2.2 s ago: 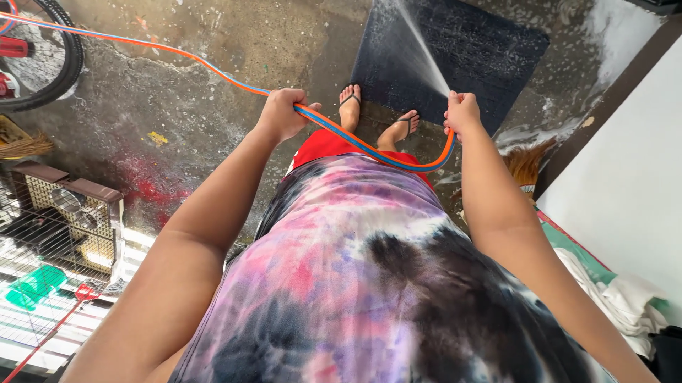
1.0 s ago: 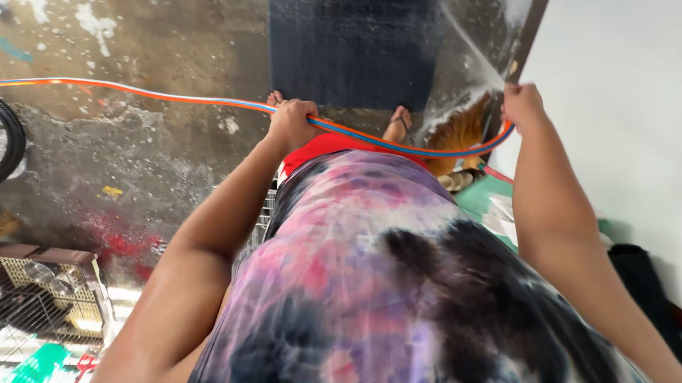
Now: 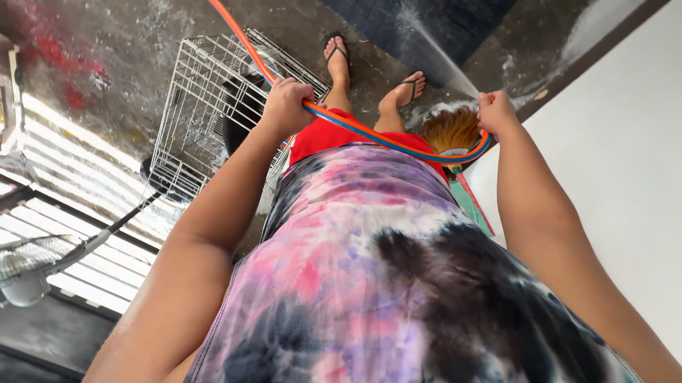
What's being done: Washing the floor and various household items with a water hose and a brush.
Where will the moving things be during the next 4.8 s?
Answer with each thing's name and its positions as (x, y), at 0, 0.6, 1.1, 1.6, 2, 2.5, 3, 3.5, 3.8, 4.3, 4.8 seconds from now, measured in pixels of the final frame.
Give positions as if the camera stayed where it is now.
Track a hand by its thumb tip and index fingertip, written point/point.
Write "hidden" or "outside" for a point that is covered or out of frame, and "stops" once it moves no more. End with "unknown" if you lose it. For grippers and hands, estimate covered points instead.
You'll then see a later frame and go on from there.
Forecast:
left hand: (323, 109)/(307, 106) (284, 97)/(263, 98) (272, 90)/(252, 91) (306, 78)/(284, 74) (340, 85)/(328, 80) (353, 91)/(349, 85) (356, 92)/(344, 87) (350, 90)/(329, 87) (337, 89)/(315, 84) (308, 82)/(286, 78) (282, 73)/(257, 71)
right hand: (479, 93)/(483, 99) (434, 46)/(439, 54) (412, 25)/(417, 33) (456, 90)/(455, 104) (502, 120)/(496, 132) (522, 111)/(519, 120) (512, 97)/(513, 104) (511, 79)/(511, 87) (498, 72)/(499, 80) (477, 50)/(479, 59) (449, 26)/(454, 34)

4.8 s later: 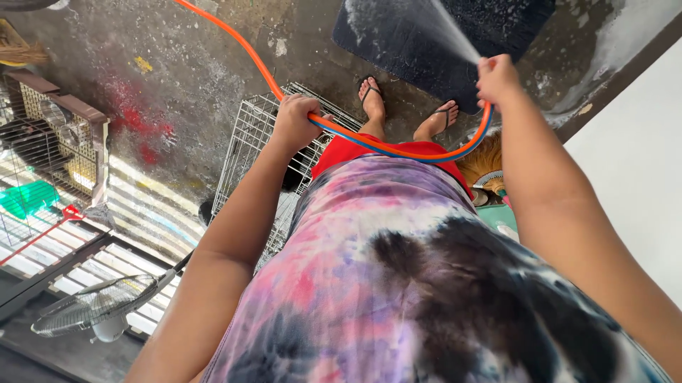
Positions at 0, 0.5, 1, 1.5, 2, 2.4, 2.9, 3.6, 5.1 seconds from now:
left hand: (332, 119)/(311, 120) (334, 114)/(315, 113) (380, 126)/(365, 121) (380, 125)/(362, 120) (387, 141)/(380, 132) (414, 130)/(409, 123) (469, 119)/(469, 111) (473, 123)/(474, 115) (364, 100)/(344, 97)
right hand: (482, 59)/(487, 65) (496, 77)/(498, 84) (561, 118)/(558, 126) (546, 107)/(551, 114) (543, 148)/(539, 158) (584, 181)/(575, 188) (660, 174)/(646, 178) outside/(677, 173) (555, 31)/(554, 43)

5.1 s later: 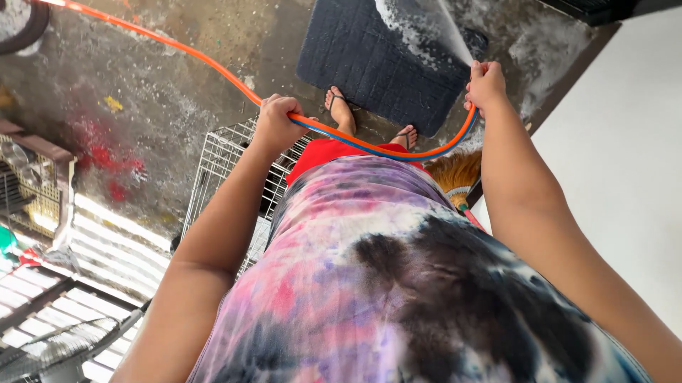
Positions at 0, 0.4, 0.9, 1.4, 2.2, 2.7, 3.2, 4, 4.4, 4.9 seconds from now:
left hand: (315, 122)/(295, 120) (296, 120)/(276, 120) (324, 128)/(312, 124) (333, 136)/(317, 130) (289, 122)/(269, 122) (265, 83)/(249, 77) (189, 46)/(169, 51) outside outside outside
right hand: (475, 61)/(477, 70) (438, 52)/(443, 58) (494, 113)/(490, 125) (446, 145)/(445, 153) (400, 110)/(403, 120) (438, 87)/(441, 97) (340, 14)/(350, 23) outside outside outside

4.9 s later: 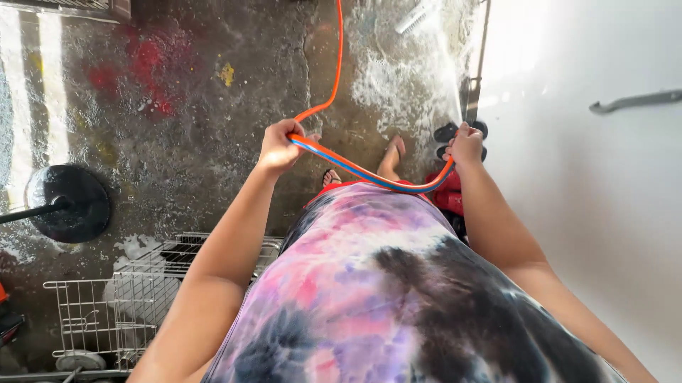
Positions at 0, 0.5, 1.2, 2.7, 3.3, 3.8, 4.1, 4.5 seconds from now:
left hand: (317, 139)/(301, 143) (340, 57)/(321, 60) outside outside outside outside outside outside
right hand: (464, 122)/(461, 130) (517, 40)/(513, 50) outside outside outside outside outside outside

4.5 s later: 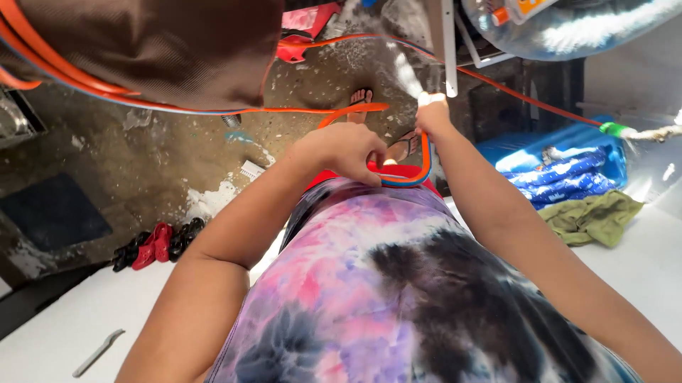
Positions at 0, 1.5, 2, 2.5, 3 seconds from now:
left hand: (376, 186)/(375, 168) outside outside outside outside

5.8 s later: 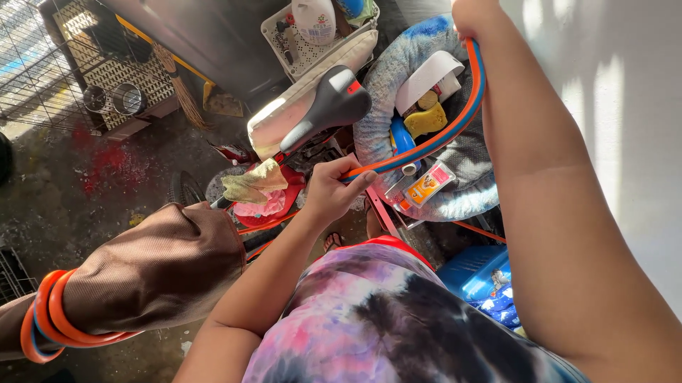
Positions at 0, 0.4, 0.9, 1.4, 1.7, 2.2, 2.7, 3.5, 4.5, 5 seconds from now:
left hand: (375, 176)/(364, 180) (362, 169)/(353, 175) (359, 168)/(350, 174) (360, 166)/(351, 172) (362, 163)/(353, 167) (369, 165)/(357, 171) (371, 162)/(361, 168) (373, 160)/(363, 166) (377, 164)/(367, 169) (370, 170)/(361, 174)
right hand: outside/(462, 3) (441, 15)/(439, 32) outside/(429, 19) outside/(440, 4) outside/(453, 8) outside/(450, 21) outside/(453, 17) outside/(446, 10) outside unknown

